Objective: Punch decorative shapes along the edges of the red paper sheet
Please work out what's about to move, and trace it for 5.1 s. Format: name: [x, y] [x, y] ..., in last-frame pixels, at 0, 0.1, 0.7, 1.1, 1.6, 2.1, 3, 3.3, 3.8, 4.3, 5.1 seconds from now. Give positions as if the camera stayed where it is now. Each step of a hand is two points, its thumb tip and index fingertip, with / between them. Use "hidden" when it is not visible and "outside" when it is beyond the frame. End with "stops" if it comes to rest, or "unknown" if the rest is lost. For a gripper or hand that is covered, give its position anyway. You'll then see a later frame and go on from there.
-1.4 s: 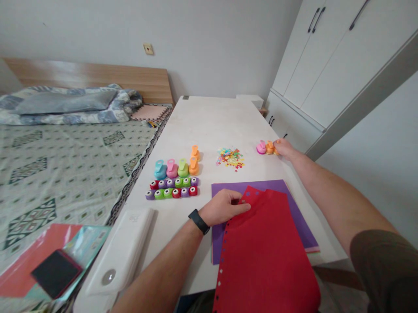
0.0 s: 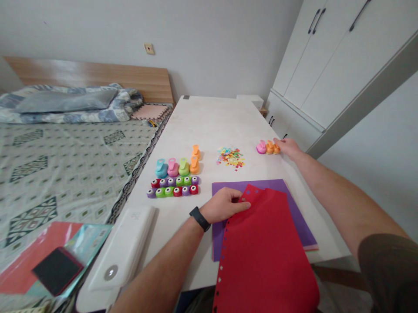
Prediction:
orange craft punch: [196, 152] [196, 152] [196, 152] [193, 153] [207, 140] [256, 161] [252, 174] [250, 176] [247, 180] stops
right hand: [275, 140]/[278, 145] [276, 138]/[280, 142] [202, 145]/[208, 142] [192, 150]/[197, 153] [208, 137]/[211, 137] [263, 155]/[256, 153] [255, 172]/[251, 167] [252, 173]/[247, 167] [249, 178]/[242, 169] [247, 181]/[242, 171] [248, 181]/[243, 172]

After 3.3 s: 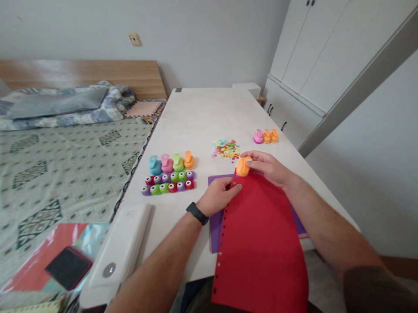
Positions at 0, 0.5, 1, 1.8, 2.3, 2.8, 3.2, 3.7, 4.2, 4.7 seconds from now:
red paper sheet: [259, 237] [259, 237] [259, 237] [261, 237] [262, 238] [265, 239] [263, 237] [263, 238] [263, 238] [269, 241]
orange craft punch: [243, 167] [241, 171] [241, 171] [241, 172] [241, 172] [240, 169] [250, 156] [252, 156] [253, 156] [255, 155]
right hand: [247, 164]/[241, 158] [243, 169]/[237, 161] [242, 172]/[236, 163] [242, 173]/[238, 163] [241, 173]/[238, 164] [241, 169]/[238, 161] [252, 153]/[252, 149] [253, 153]/[253, 150] stops

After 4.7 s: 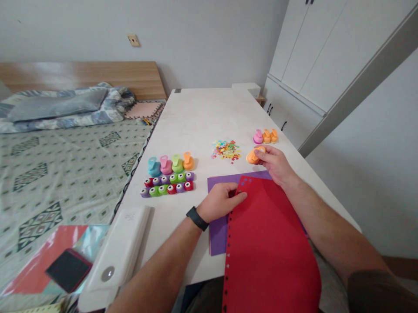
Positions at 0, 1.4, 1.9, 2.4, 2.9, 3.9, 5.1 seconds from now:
red paper sheet: [269, 243] [269, 247] [269, 247] [265, 238] [259, 231] stops
orange craft punch: [255, 156] [247, 159] [240, 156] [255, 153] [253, 159] [280, 147] [282, 137]
left hand: [248, 194]/[239, 202] [253, 207]/[242, 214] [251, 202]/[238, 210] [248, 195]/[246, 204] [246, 188]/[248, 189] stops
right hand: [255, 152]/[255, 150] [249, 152]/[249, 154] [242, 153]/[242, 154] [261, 146]/[258, 150] [258, 154]/[253, 152] [276, 143]/[281, 142] [279, 133]/[279, 136]

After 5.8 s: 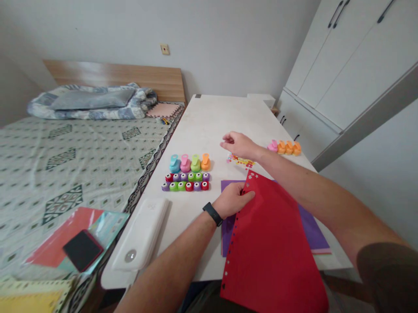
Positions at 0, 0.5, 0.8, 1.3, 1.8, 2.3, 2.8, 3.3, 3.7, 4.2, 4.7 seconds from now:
red paper sheet: [272, 238] [264, 257] [261, 256] [267, 240] [267, 237] [268, 236] [268, 236] [267, 235] [268, 236] [268, 234] [268, 232]
blue craft punch: [174, 164] [174, 164] [173, 165] [216, 140] [268, 165] [268, 167] [268, 167] [268, 167] [266, 169] [265, 173] [264, 174]
left hand: [258, 194]/[259, 198] [254, 189]/[258, 174] [254, 192]/[260, 180] [255, 195]/[255, 199] [259, 192]/[259, 195] [260, 192]/[259, 196] [261, 192]/[260, 196] [260, 192]/[258, 196] [261, 193]/[259, 196] [261, 191]/[259, 195] [259, 190]/[259, 192]
right hand: [221, 145]/[224, 140] [166, 162]/[180, 157] [168, 163]/[174, 159] [218, 137]/[224, 136] [275, 162]/[274, 158] [274, 163]/[273, 160] [273, 163]/[272, 160] [273, 162]/[272, 160] [272, 164]/[270, 162] [268, 168]/[266, 165] [268, 169]/[265, 166]

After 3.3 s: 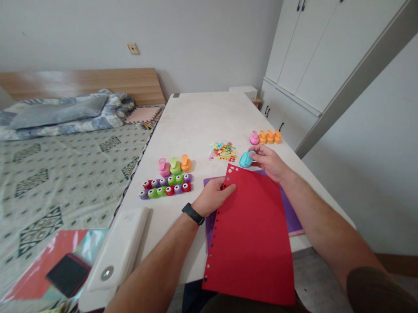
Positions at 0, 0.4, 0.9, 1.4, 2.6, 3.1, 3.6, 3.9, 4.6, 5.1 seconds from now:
blue craft punch: [246, 159] [245, 162] [243, 166] stops
left hand: [239, 186]/[239, 190] [240, 186]/[240, 189] [239, 185]/[240, 189] [238, 184]/[240, 186] [232, 178]/[229, 181] [240, 193]/[232, 197] [232, 180]/[226, 171] [232, 178]/[227, 171] [232, 179]/[230, 187] [232, 179]/[230, 186]
right hand: [250, 154]/[250, 152] [249, 156]/[249, 154] [246, 161]/[245, 158] [246, 162]/[244, 159] stops

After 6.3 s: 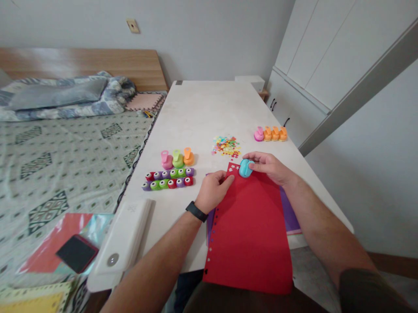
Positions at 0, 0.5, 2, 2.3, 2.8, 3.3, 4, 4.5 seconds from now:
blue craft punch: [246, 168] [246, 168] [245, 169] [246, 169] [246, 168] [251, 163] [260, 149] [261, 149]
right hand: [249, 166]/[244, 159] [248, 166]/[245, 158] [248, 166]/[262, 162] [247, 165]/[263, 162] [248, 167]/[260, 162] [255, 159]/[266, 158] [264, 146]/[274, 149] [264, 145]/[272, 147]

